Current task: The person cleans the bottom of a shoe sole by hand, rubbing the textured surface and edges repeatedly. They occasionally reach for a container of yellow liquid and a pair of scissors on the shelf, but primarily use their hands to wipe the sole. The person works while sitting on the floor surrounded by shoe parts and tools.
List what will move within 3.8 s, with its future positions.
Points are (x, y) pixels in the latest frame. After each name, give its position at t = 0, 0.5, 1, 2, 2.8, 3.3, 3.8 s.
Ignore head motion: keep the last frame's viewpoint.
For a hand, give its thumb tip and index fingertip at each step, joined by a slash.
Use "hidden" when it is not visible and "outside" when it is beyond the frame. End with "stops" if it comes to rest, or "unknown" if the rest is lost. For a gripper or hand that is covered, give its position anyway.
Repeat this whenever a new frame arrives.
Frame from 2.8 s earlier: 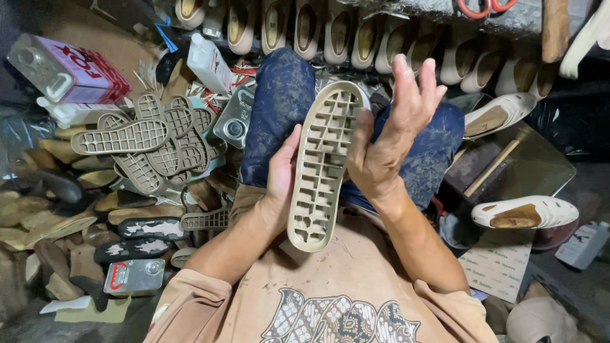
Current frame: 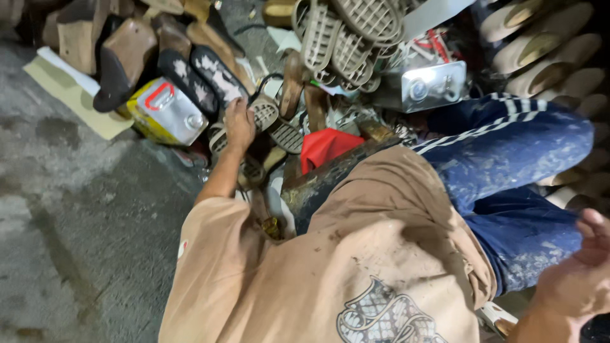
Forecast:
beige waffle-grid shoe sole: (245, 123) (269, 132) stops
beige waffle-grid shoe sole: (370, 15) (418, 35) (499, 69) outside outside outside outside

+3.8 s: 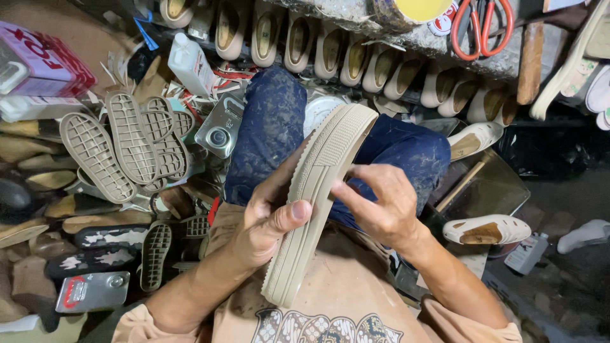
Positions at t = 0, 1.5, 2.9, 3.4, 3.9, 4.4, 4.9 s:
beige waffle-grid shoe sole: (316, 204) (296, 144) (335, 150) (322, 134) (302, 126) (221, 175) (229, 285)
left hand: (307, 206)/(314, 144) (277, 146)/(291, 121) (306, 175)/(314, 135) (293, 165)/(310, 128) (264, 180)/(271, 129) (226, 188)/(257, 175) (200, 255)/(210, 217)
right hand: (349, 196)/(334, 193) (388, 40)/outside (346, 208)/(328, 201) (338, 237)/(321, 235) (331, 230)/(310, 234) (317, 238)/(303, 235) (311, 238)/(305, 223)

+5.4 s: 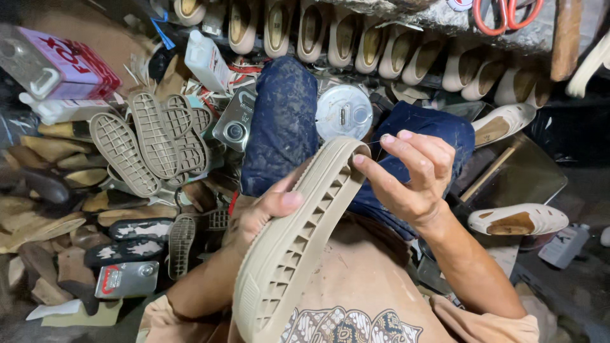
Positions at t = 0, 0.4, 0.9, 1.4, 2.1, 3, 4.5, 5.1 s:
beige waffle-grid shoe sole: (295, 238) (310, 226) (311, 204) (312, 151) (311, 125) (341, 173) (319, 124) (265, 148)
left hand: (297, 202)/(324, 167) (309, 211)/(332, 138) (305, 195)/(316, 128) (283, 132)/(317, 133) (282, 136)/(306, 106) (312, 200)/(336, 139) (282, 183)/(303, 117) (258, 250)/(277, 178)
right hand: (366, 161)/(358, 164) (365, 188)/(353, 191) (347, 186)/(334, 183) (414, 71)/(442, 12) (429, 60)/(451, 24) (387, 165)/(368, 159) (336, 233)/(329, 232) (340, 238)/(323, 239)

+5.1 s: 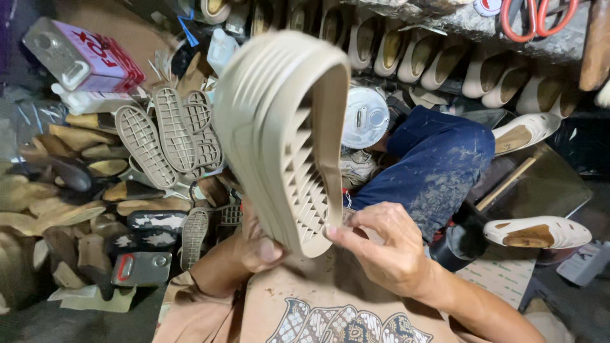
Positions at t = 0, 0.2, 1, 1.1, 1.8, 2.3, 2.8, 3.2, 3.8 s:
beige waffle-grid shoe sole: (286, 143) (253, 192) (281, 275) (284, 271) (289, 116) (299, 136) (329, 157) (332, 168) (333, 173)
left hand: (275, 242)/(296, 173) (267, 241)/(283, 183) (252, 275)/(256, 283) (251, 282)/(260, 279) (275, 167)/(275, 122) (270, 139)/(295, 127) (304, 144)/(343, 147) (303, 163)/(352, 163) (306, 180)/(333, 145)
right hand: (353, 237)/(337, 236) (341, 227)/(334, 219) (344, 254)/(315, 241) (350, 257)/(322, 247) (455, 113)/(498, 57) (444, 5)/outside (419, 135)/(427, 83) (332, 231)/(333, 175) (328, 194)/(342, 126)

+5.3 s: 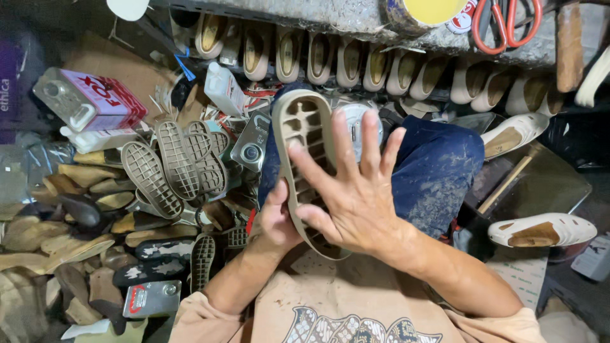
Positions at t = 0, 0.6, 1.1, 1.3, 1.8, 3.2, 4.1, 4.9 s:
beige waffle-grid shoe sole: (310, 173) (283, 149) (283, 197) (288, 191) (322, 199) (304, 200) (322, 207) (333, 221)
left hand: (280, 188)/(304, 155) (247, 177)/(284, 140) (257, 171)/(290, 158) (261, 156)/(298, 148) (294, 160)/(329, 153) (264, 189)/(290, 125) (295, 174)/(326, 164) (309, 187)/(343, 185)
right hand: (299, 223)/(294, 156) (349, 221)/(324, 187) (404, 44)/outside (427, 27)/outside (349, 198)/(338, 145) (309, 240)/(310, 173) (491, 166)/(509, 109) (384, 287)/(297, 212)

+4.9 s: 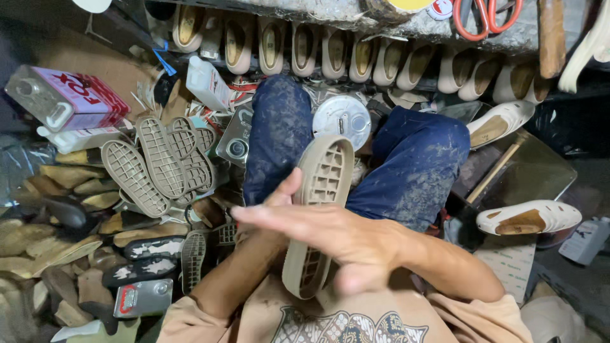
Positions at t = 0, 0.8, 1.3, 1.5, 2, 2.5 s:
beige waffle-grid shoe sole: (317, 215) (313, 229) (299, 203) (303, 208) (315, 189) (323, 177)
left hand: (293, 181)/(328, 179) (307, 176)/(342, 176) (291, 159)/(342, 155) (295, 162)/(345, 157) (294, 143)/(315, 137) (294, 142)/(322, 140)
right hand: (354, 284)/(270, 209) (327, 144)/(346, 84) (529, 154)/(504, 79) (500, 143)/(485, 75) (356, 228)/(338, 144) (516, 197)/(509, 92)

